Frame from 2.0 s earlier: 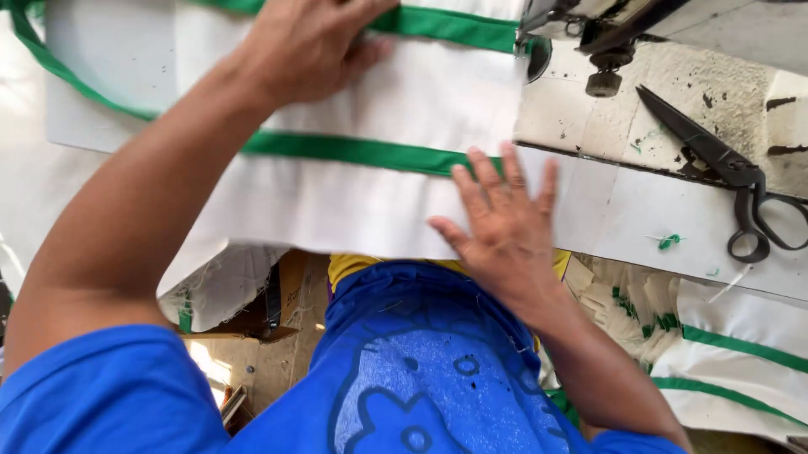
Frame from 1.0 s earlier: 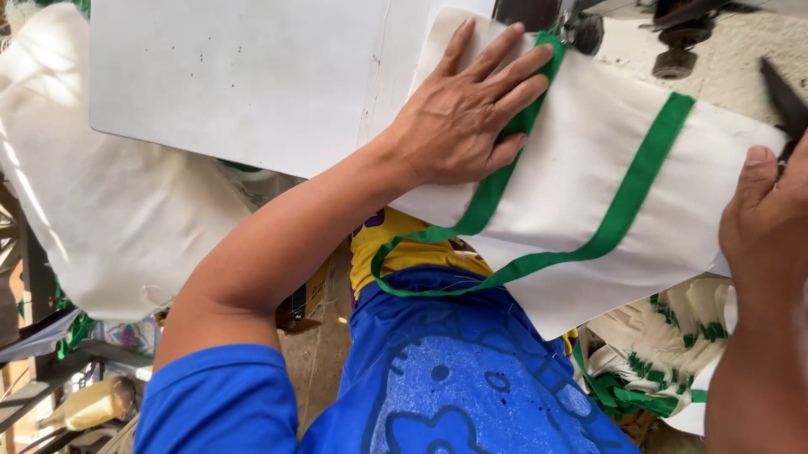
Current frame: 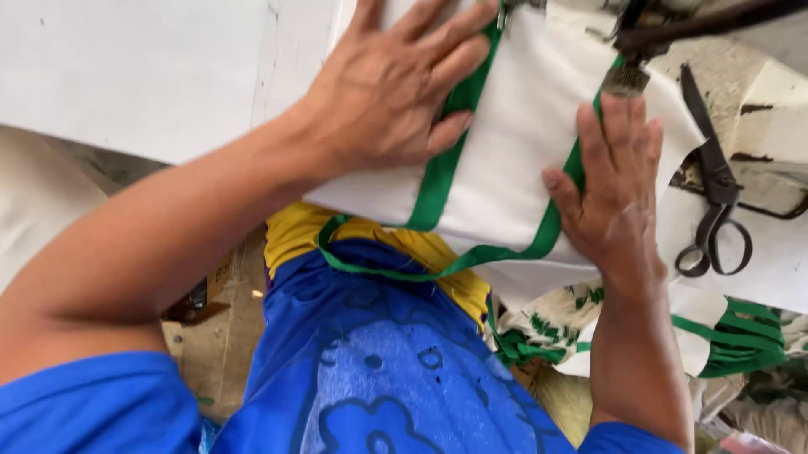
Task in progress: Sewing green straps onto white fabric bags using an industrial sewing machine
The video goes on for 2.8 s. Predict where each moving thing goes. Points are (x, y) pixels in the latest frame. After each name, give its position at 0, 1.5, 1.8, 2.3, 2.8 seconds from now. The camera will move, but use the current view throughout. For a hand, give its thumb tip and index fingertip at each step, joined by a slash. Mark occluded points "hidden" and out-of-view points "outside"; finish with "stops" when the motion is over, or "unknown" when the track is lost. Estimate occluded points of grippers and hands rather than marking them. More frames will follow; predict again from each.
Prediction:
white fabric bag panel with green strap: (518, 132) (523, 132) (530, 140) (522, 149) (530, 142)
left hand: (469, 120)/(479, 43) (464, 169)/(473, 91) (429, 179)/(456, 128) (424, 178)/(432, 172) (460, 167)/(476, 89)
right hand: (550, 170)/(585, 104) (460, 247)/(436, 206) (420, 237)/(426, 214) (437, 258)/(425, 226) (442, 253)/(429, 230)

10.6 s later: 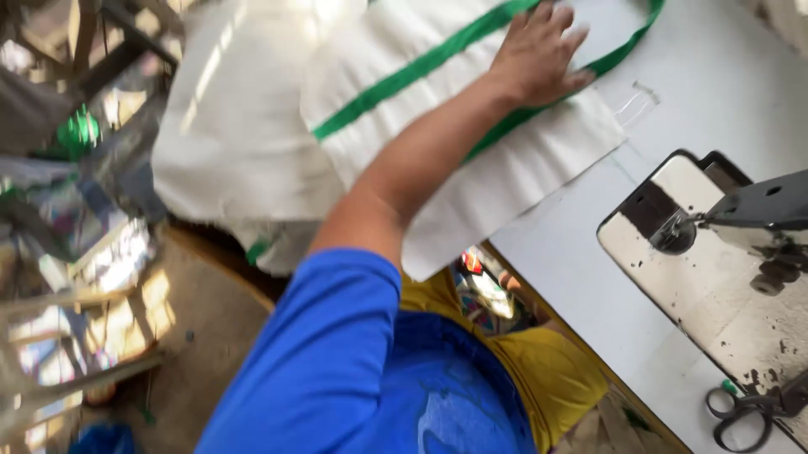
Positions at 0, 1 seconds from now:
right hand: (638, 273)/(661, 241) (643, 198)/(663, 234)

